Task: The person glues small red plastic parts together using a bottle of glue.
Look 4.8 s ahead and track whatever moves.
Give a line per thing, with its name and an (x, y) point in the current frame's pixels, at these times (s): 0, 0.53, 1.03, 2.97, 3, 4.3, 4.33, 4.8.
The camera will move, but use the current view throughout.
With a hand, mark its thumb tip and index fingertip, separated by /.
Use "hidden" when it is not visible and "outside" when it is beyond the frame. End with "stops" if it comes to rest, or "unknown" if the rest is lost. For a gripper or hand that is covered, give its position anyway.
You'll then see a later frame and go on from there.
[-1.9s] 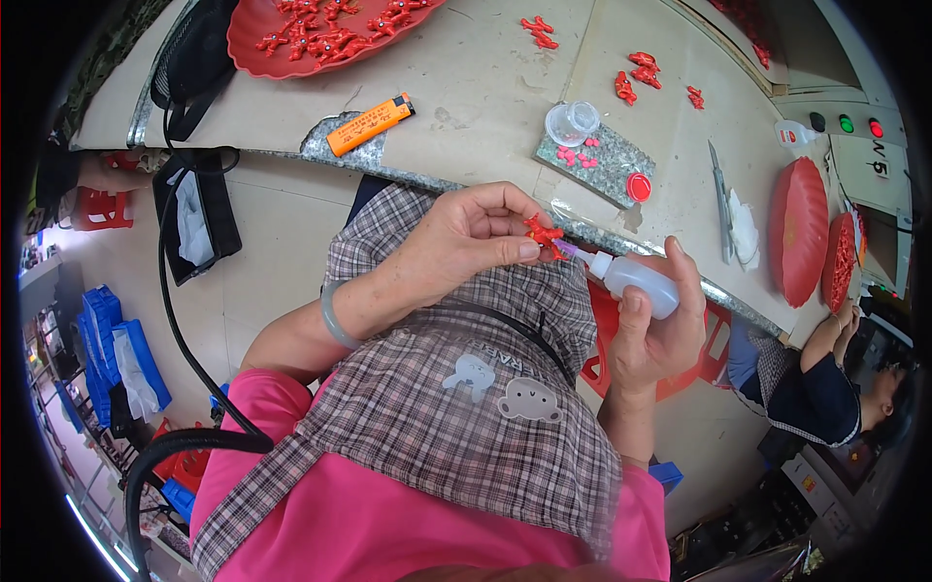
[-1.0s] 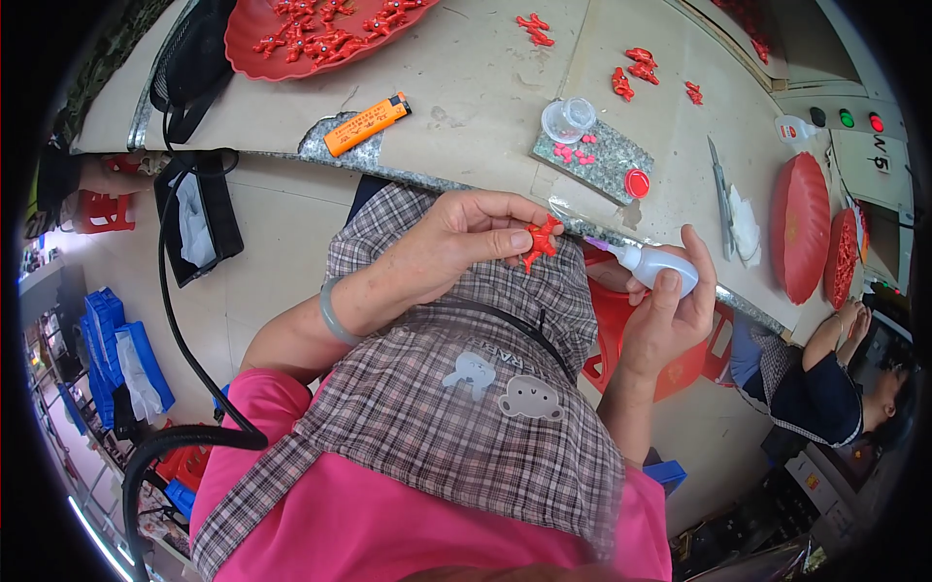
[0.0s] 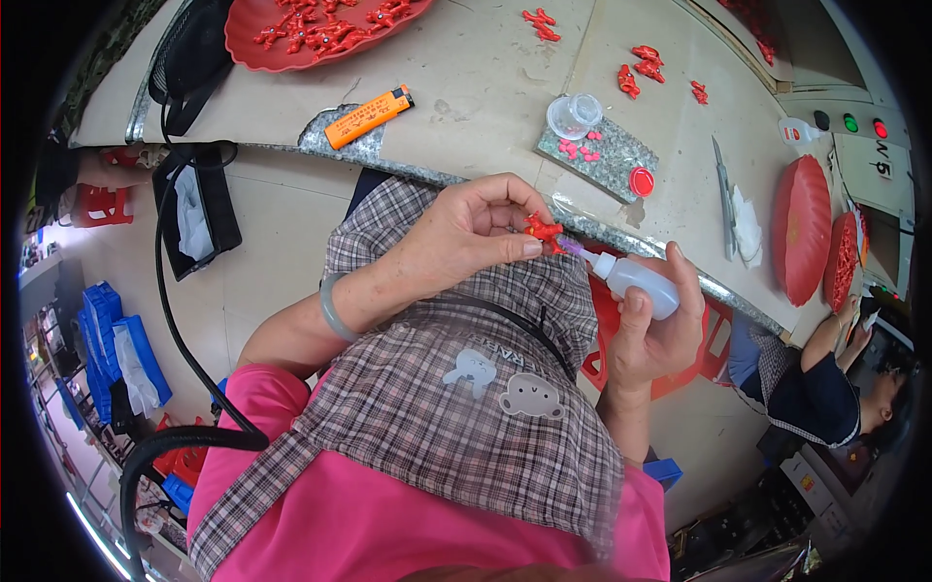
translucent glue bottle with purple nozzle: (635, 284) (629, 287) (634, 291) (638, 265) (638, 265) (652, 278) (652, 278) (636, 278)
red plastic animal figure: (543, 233) (542, 235) (540, 231) (495, 179) (500, 180) (537, 223) stops
left hand: (537, 249)/(546, 219) (538, 255)/(543, 224) (539, 251)/(548, 216) (508, 200)/(502, 161) (509, 202)/(509, 165) (532, 229)/(546, 215) stops
right hand: (626, 283)/(670, 245) (616, 283)/(667, 246) (619, 291)/(667, 253) (648, 263)/(670, 224) (648, 263)/(670, 224) (648, 279)/(690, 238) (647, 279)/(688, 239) (627, 277)/(668, 237)

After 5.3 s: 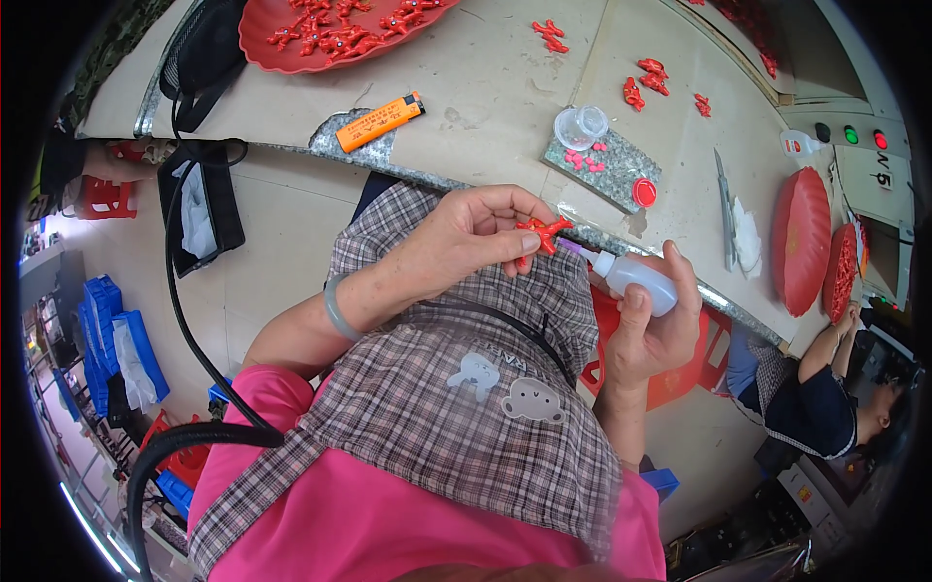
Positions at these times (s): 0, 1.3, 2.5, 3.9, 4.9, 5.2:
translucent glue bottle with purple nozzle: (635, 282) (632, 280) (660, 271) (637, 281) (718, 220) (712, 214)
right hand: (624, 280)/(666, 242) (624, 282)/(670, 239) (658, 276)/(676, 242) (635, 286)/(674, 240) (704, 220)/(727, 210) (718, 242)/(747, 234)

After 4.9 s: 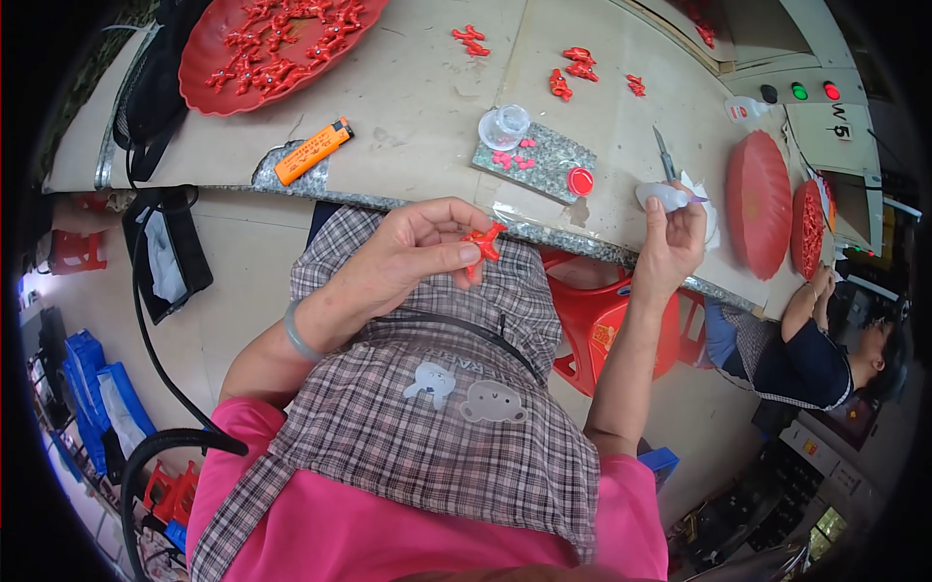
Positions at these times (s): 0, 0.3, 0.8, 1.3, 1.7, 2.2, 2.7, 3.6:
red plastic animal figure: (484, 244) (490, 248) (493, 264) (487, 267) (490, 281) (482, 270) (485, 280) (485, 301)
left hand: (475, 248)/(493, 233) (486, 251)/(503, 235) (492, 268)/(504, 256) (491, 270)/(499, 255) (483, 269)/(490, 257) (467, 276)/(491, 249) (476, 283)/(485, 262) (466, 300)/(482, 282)
right hand: (651, 199)/(675, 185) (669, 218)/(699, 205) (511, 272)/(514, 243) (506, 264)/(507, 251) (507, 273)/(512, 258) (495, 288)/(514, 275) (495, 291)/(511, 277) (489, 299)/(495, 294)

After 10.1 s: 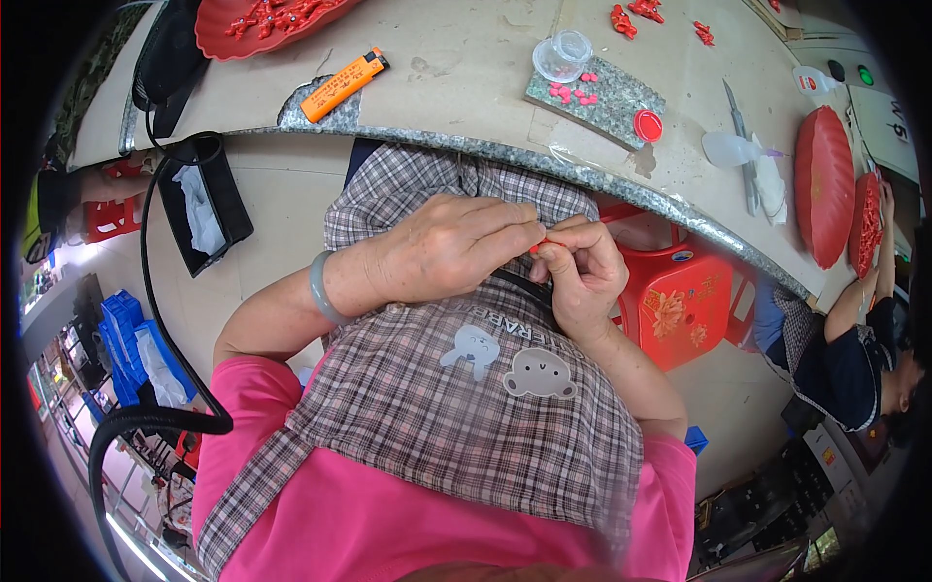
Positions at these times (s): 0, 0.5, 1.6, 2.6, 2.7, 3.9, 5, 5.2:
red plastic animal figure: (536, 247) (540, 253) (536, 243) (536, 211) (536, 211) (496, 136) hidden hidden
right hand: (539, 243)/(548, 241) (540, 249)/(552, 245) (553, 244)/(566, 227) (547, 228)/(552, 203) (548, 226)/(550, 201) (582, 220)/(577, 207) (613, 227)/(607, 219) (702, 239)/(707, 226)

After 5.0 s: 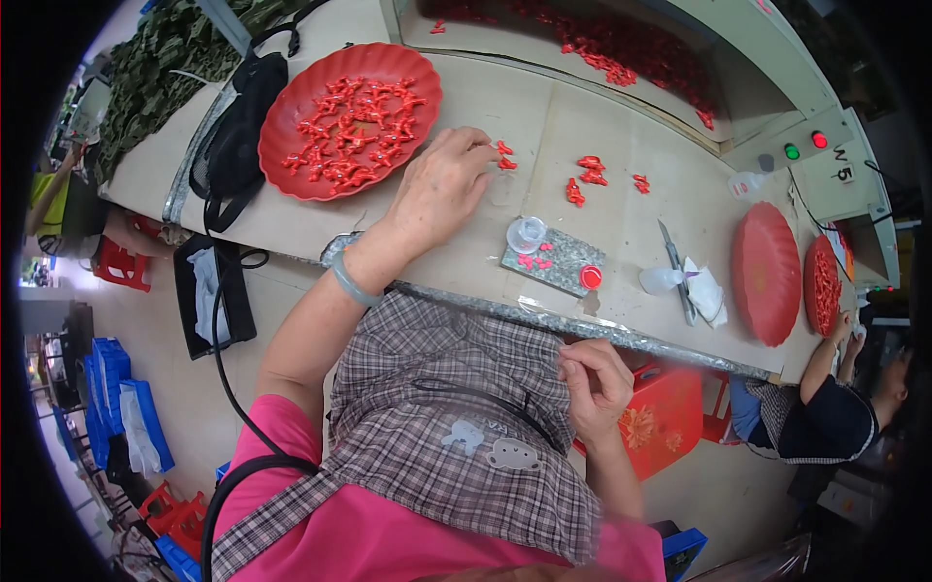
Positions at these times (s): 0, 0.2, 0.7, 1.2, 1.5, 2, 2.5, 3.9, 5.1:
translucent glue bottle with purple nozzle: (660, 279) (660, 279) (663, 279) (717, 230) stops
red plastic body piece: (574, 192) (574, 192) (574, 192) (574, 192) (574, 192) (574, 192) (580, 187) hidden (523, 325)
small red plastic limb piece: (642, 183) (642, 183) (642, 183) (642, 183) (642, 183) (651, 185) (660, 186) hidden (570, 323)
left hand: (483, 176)/(494, 159) (519, 173)/(536, 160) (507, 174)/(516, 152) (499, 168)/(509, 157) (498, 166)/(503, 158) (512, 160)/(529, 147) (571, 187)/(583, 183) (519, 345)/(519, 338) (520, 333)/(539, 305)
right hand: (567, 356)/(562, 350) (636, 354)/(637, 344) (651, 290)/(677, 268) (713, 230)/(725, 227) (711, 246)/(724, 237) (643, 187)/(648, 182) (666, 190)/(663, 182) (537, 346)/(535, 335) (572, 331)/(573, 317)

